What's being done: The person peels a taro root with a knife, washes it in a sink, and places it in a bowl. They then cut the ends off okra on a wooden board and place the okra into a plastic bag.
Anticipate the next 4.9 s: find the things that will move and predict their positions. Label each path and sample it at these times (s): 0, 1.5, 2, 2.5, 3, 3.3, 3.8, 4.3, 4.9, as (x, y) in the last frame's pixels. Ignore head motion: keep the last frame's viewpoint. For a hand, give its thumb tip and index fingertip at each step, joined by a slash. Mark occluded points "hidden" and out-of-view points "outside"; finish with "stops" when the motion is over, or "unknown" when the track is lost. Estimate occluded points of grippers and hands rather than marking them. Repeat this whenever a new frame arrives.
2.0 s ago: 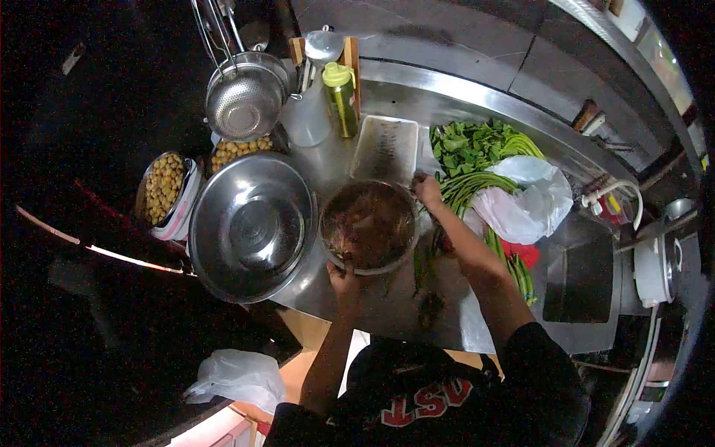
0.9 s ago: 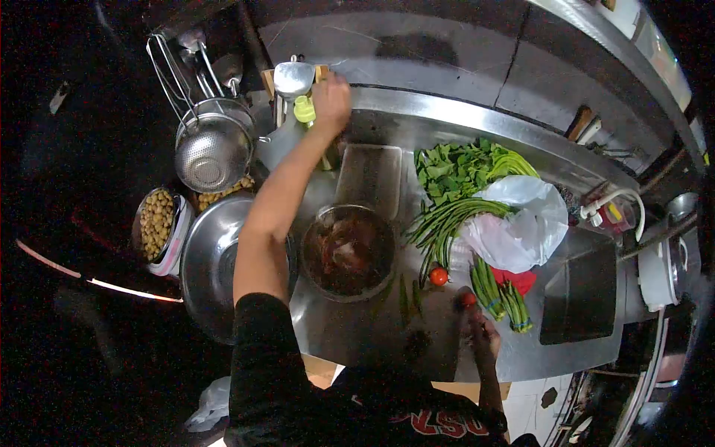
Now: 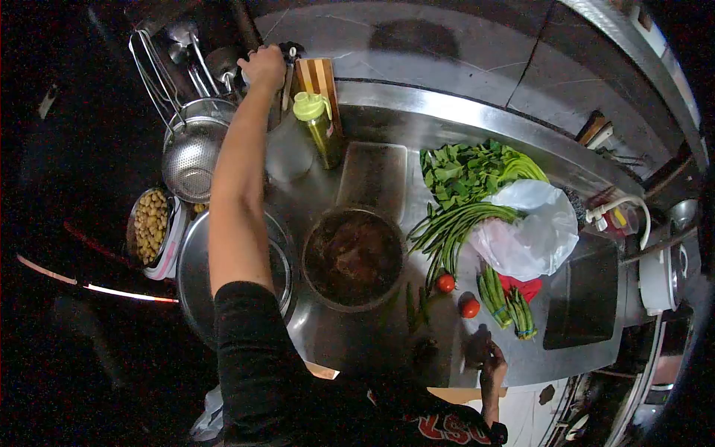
striped wooden cutting board: (317, 83) hidden (456, 327) (409, 396) (452, 349) (462, 362) (456, 360) stops
taro root: (425, 354) (425, 354) (425, 352) (503, 355) (510, 372) (501, 374) (506, 345) (497, 363) (488, 368)

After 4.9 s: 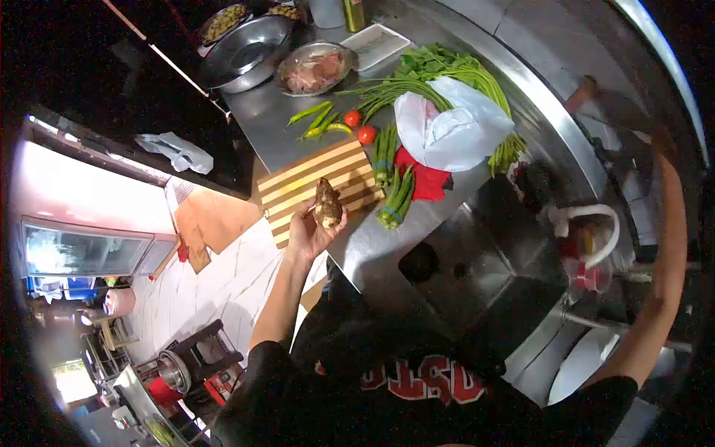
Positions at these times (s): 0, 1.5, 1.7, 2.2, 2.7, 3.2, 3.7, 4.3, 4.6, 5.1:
taro root: (326, 205) (446, 398) (450, 418) (464, 376) (365, 197) (449, 179) (441, 118) (425, 97) (402, 32) (418, 91)
large kitchen knife: hidden outside outside outside (492, 356) (507, 114) (491, 127) (502, 138) (504, 134) (501, 117)
bunch of long green beans: (397, 89) (397, 89) (397, 89) (397, 89) (397, 89) (397, 89) (398, 90) (415, 90) (404, 48) (408, 67)
left hand: (315, 197)/(334, 189) (444, 434)/(461, 429) outside/(457, 441) (467, 420)/(472, 406) (364, 246)/(363, 217) (441, 197)/(451, 184) (447, 109)/(452, 104) (438, 92)/(445, 83) (420, 38)/(426, 26) (429, 176)/(430, 171)
right hand: (643, 136)/(643, 133) outside/(456, 446) outside outside (476, 358)/(480, 343) (494, 119)/(490, 119) (484, 138)/(485, 133) (491, 150)/(497, 140) (489, 155)/(497, 144) (490, 139)/(509, 132)

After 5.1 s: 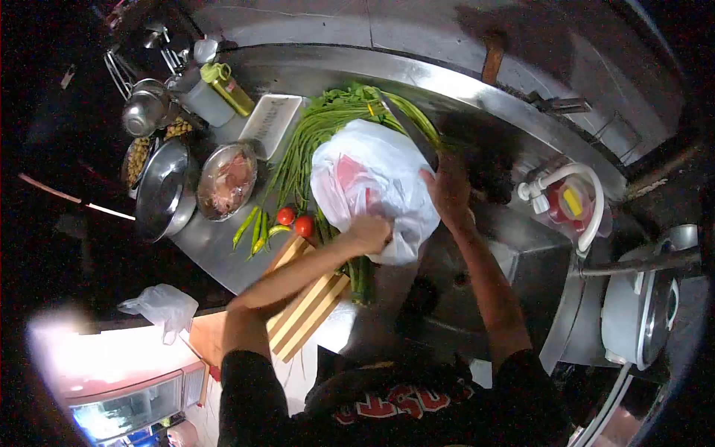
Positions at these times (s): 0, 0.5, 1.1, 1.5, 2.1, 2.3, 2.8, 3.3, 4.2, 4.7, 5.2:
taro root: (327, 152) (371, 209) (351, 198) (351, 192) (353, 198) (338, 185) (317, 189) (340, 190) (361, 190) (333, 187) (332, 180)
large kitchen knife: (419, 140) (412, 87) (364, 163) (341, 172) (368, 156) (373, 155) (382, 159) (340, 170) (327, 175) (367, 148) (313, 210)
white plastic bag: (374, 184) (373, 185) (353, 197) stops
left hand: (379, 239)/(379, 231) (378, 223)/(378, 198) (324, 177)/(345, 194) (327, 178)/(334, 187) (325, 179)/(340, 185) (326, 183)/(342, 177) (283, 173)/(316, 165) (315, 176)/(335, 183) (332, 184)/(335, 188) (306, 168)/(337, 167) (304, 166)/(330, 162)
right hand: (419, 171)/(435, 151) (419, 110)/(433, 97) (383, 182)/(385, 173) (370, 195)/(372, 170) (385, 158)/(373, 172) (388, 159)/(387, 176) (391, 161)/(398, 179) (368, 194)/(368, 165) (351, 201)/(367, 180) (383, 172)/(390, 149) (343, 235)/(350, 185)

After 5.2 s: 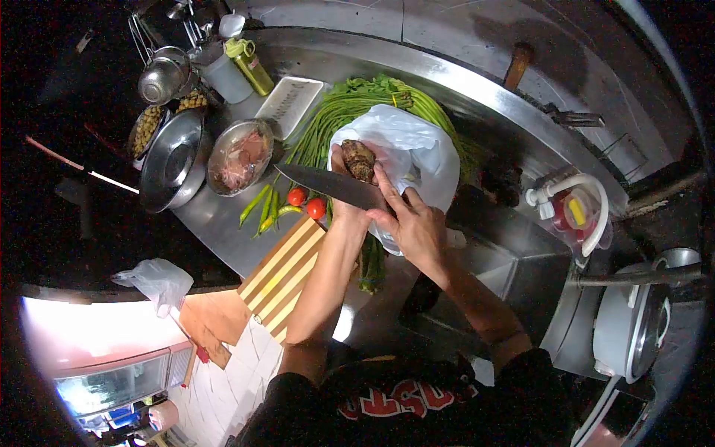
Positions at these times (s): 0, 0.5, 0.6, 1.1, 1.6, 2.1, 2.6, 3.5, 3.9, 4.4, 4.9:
taro root: (359, 162) (359, 171) (360, 160) (359, 161) (366, 160) (381, 193) (371, 169) (376, 182) (398, 206) (351, 160) (375, 189)
large kitchen knife: (341, 188) (362, 148) (344, 173) (337, 169) (347, 174) (350, 144) (348, 173) (349, 172) (370, 135) (344, 166) (348, 152)
left hand: (332, 145)/(359, 144) (335, 153)/(354, 145) (335, 152)/(356, 144) (340, 157)/(361, 152) (336, 145)/(363, 145) (357, 161)/(379, 158) (356, 159)/(352, 152) (357, 167)/(366, 165) (382, 185)/(391, 190) (324, 140)/(350, 141) (354, 155)/(370, 150)
right hand: (368, 215)/(380, 167) (394, 180)/(394, 146) (381, 199)/(384, 161) (367, 195)/(377, 154) (381, 198)/(389, 161) (377, 173)/(383, 141) (380, 197)/(387, 157) (382, 196)/(389, 158) (396, 158)/(402, 158) (378, 187)/(387, 155) (369, 186)/(379, 148)

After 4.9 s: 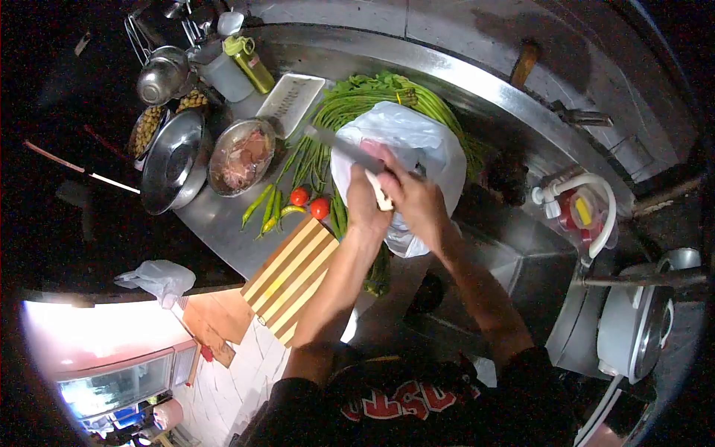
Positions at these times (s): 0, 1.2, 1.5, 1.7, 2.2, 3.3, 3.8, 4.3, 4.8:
taro root: (380, 190) (366, 165) (377, 185) (372, 167) (379, 172) (364, 161) (376, 182) (398, 197) (381, 175)
large kitchen knife: (352, 152) (345, 177) (365, 155) (353, 177) (358, 168) (344, 185) (367, 160) (369, 143) (357, 168)
left hand: (358, 155)/(374, 150) (345, 149)/(365, 150) (354, 151)/(374, 149) (356, 153)/(370, 152) (355, 157)/(362, 152) (343, 137)/(367, 141) (355, 149)/(369, 147) (379, 162)/(397, 161) (360, 150)/(376, 151)
right hand: (374, 187)/(384, 148) (382, 199)/(387, 160) (395, 181)/(397, 146) (385, 202)/(392, 162) (394, 191)/(397, 154) (380, 211)/(384, 168) (399, 184)/(394, 155) (399, 173)/(394, 146) (394, 193)/(392, 164)

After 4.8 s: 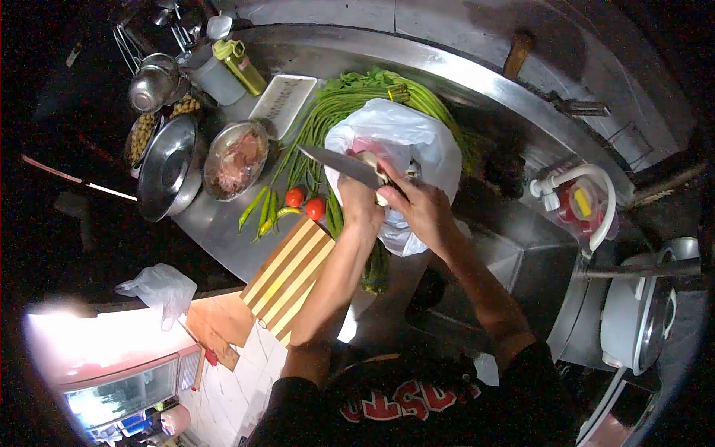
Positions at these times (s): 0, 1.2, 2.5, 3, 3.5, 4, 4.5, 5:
taro root: (374, 173) (381, 184) (372, 189) (360, 180) (354, 167) (362, 178) (383, 192) (389, 198)
large kitchen knife: (349, 168) (354, 170) (347, 164) (377, 144) (333, 192) (350, 174) (360, 142) (364, 143)
left hand: (351, 149)/(368, 149) (359, 157)/(364, 152) (351, 162)/(353, 156) (335, 145)/(362, 150) (331, 143)/(345, 142) (336, 149)/(357, 147) (363, 160)/(381, 152) (371, 165)/(383, 167)
right hand: (388, 191)/(384, 162) (388, 194)/(391, 158) (378, 189)/(386, 160) (397, 162)/(407, 147) (370, 215)/(373, 173) (388, 194)/(385, 162) (396, 170)/(392, 145) (388, 173)/(390, 149)

